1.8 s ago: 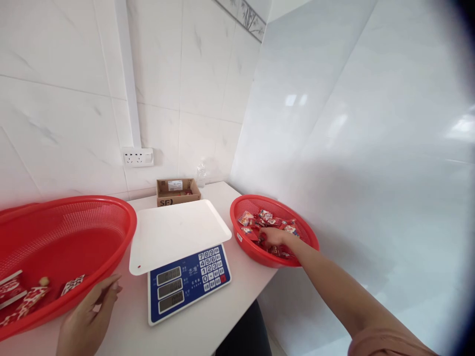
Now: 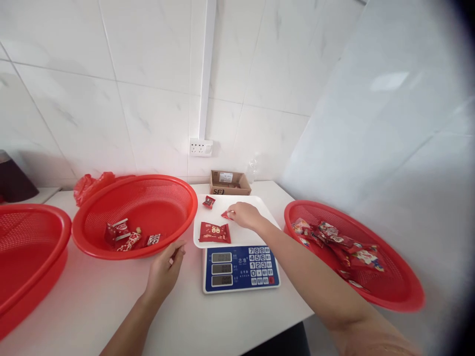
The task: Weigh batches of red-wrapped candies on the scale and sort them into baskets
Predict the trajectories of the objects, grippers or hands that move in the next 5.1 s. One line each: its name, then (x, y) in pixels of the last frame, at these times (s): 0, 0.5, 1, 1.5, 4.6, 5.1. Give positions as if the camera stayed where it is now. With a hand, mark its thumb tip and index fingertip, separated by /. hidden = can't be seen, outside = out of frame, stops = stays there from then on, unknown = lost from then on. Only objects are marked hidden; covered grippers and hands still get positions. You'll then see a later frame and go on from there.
small dark red candy: (209, 202) (212, 201) (217, 219) stops
red candy with white circle: (227, 215) (233, 217) (238, 219) stops
right hand: (228, 213)/(226, 216) (216, 209)/(208, 205) (295, 216)/(291, 215) (304, 247)/(293, 234) unknown

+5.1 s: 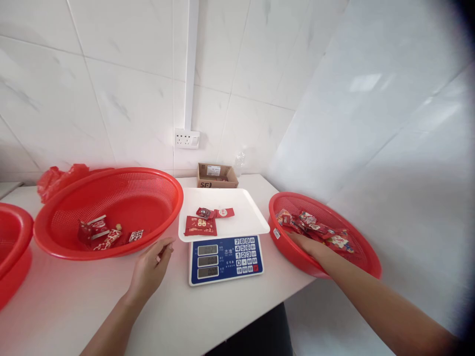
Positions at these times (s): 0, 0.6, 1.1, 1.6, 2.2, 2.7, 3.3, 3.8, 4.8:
bunch of red patterned candies: hidden (297, 203) (228, 204) (208, 205) (208, 205) (208, 205) (208, 205) (208, 205) (177, 189)
red plastic basket: (13, 247) (13, 247) (13, 247) (13, 247) (13, 247) (13, 247) (13, 247) (68, 228) (101, 215)
left hand: (172, 248)/(173, 243) (171, 247)/(173, 243) (168, 246)/(170, 242) (168, 246)/(171, 242) (169, 246)/(171, 240) (171, 244)/(173, 238) (133, 237)/(131, 218) (156, 228)/(149, 213) (177, 189)/(180, 193)
right hand: (284, 230)/(281, 233) (291, 201)/(292, 205) (226, 207)/(227, 209) (224, 194)/(225, 190) (317, 240)/(314, 239) (305, 240)/(306, 239) (295, 240)/(297, 250) stops

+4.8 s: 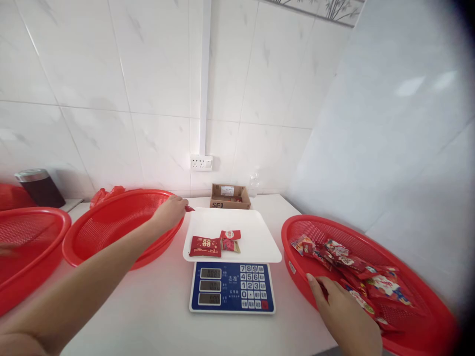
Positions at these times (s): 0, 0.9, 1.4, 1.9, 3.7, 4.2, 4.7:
red candy with white circle: (231, 234) (239, 235) (189, 208) hidden hidden hidden hidden
bunch of red patterned candies: (188, 208) (148, 241) (148, 241) (148, 241) hidden hidden hidden
left hand: (185, 208)/(189, 212) (244, 247)/(240, 236) (192, 213)/(191, 212) (171, 243)/(172, 232) (183, 277)/(186, 272) (184, 277)/(187, 270) (181, 276)/(186, 271)
right hand: (310, 279)/(312, 286) (309, 277)/(312, 287) (310, 279)/(312, 286) (309, 270)/(312, 270) unknown

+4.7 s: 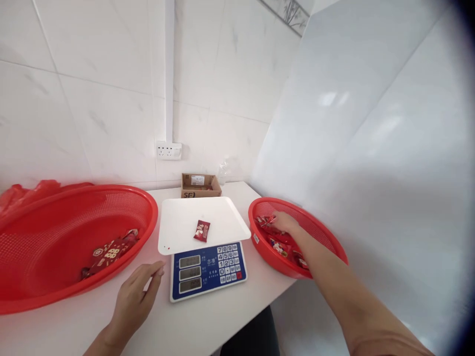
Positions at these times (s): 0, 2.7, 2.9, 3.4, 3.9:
slim dark red candy: hidden hidden (274, 210) (210, 225) (210, 225)
left hand: (159, 273)/(164, 267) (150, 260)/(148, 246) (150, 260)/(148, 246) (148, 259)/(146, 247) (155, 262)/(154, 250)

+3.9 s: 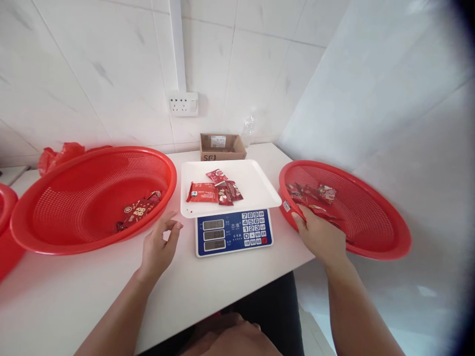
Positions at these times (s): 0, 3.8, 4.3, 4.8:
red plastic basket: hidden (125, 178) (124, 179) (110, 187)
left hand: (178, 224)/(176, 212) (42, 259)/(61, 213) (100, 222)/(107, 206) (137, 221)/(136, 210)

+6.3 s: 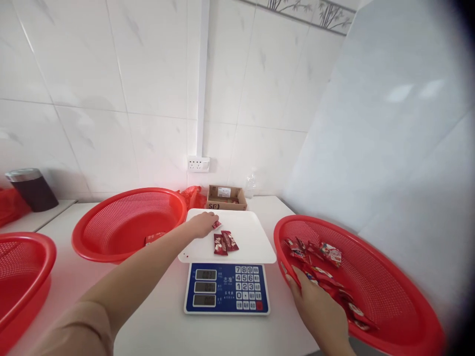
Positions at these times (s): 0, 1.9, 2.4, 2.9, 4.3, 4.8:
puffy red packet with gold logo: hidden hidden hidden (313, 258) (207, 227) (207, 227)
white and red wrapped candies: hidden hidden hidden hidden (292, 248) (301, 240)
left hand: (213, 227)/(217, 225) (148, 225)/(145, 215) unknown
right hand: (293, 276)/(292, 270) (293, 274)/(292, 267) (305, 266)/(308, 248) (309, 263)/(310, 255) (289, 260)/(290, 242) (304, 245)/(304, 242)

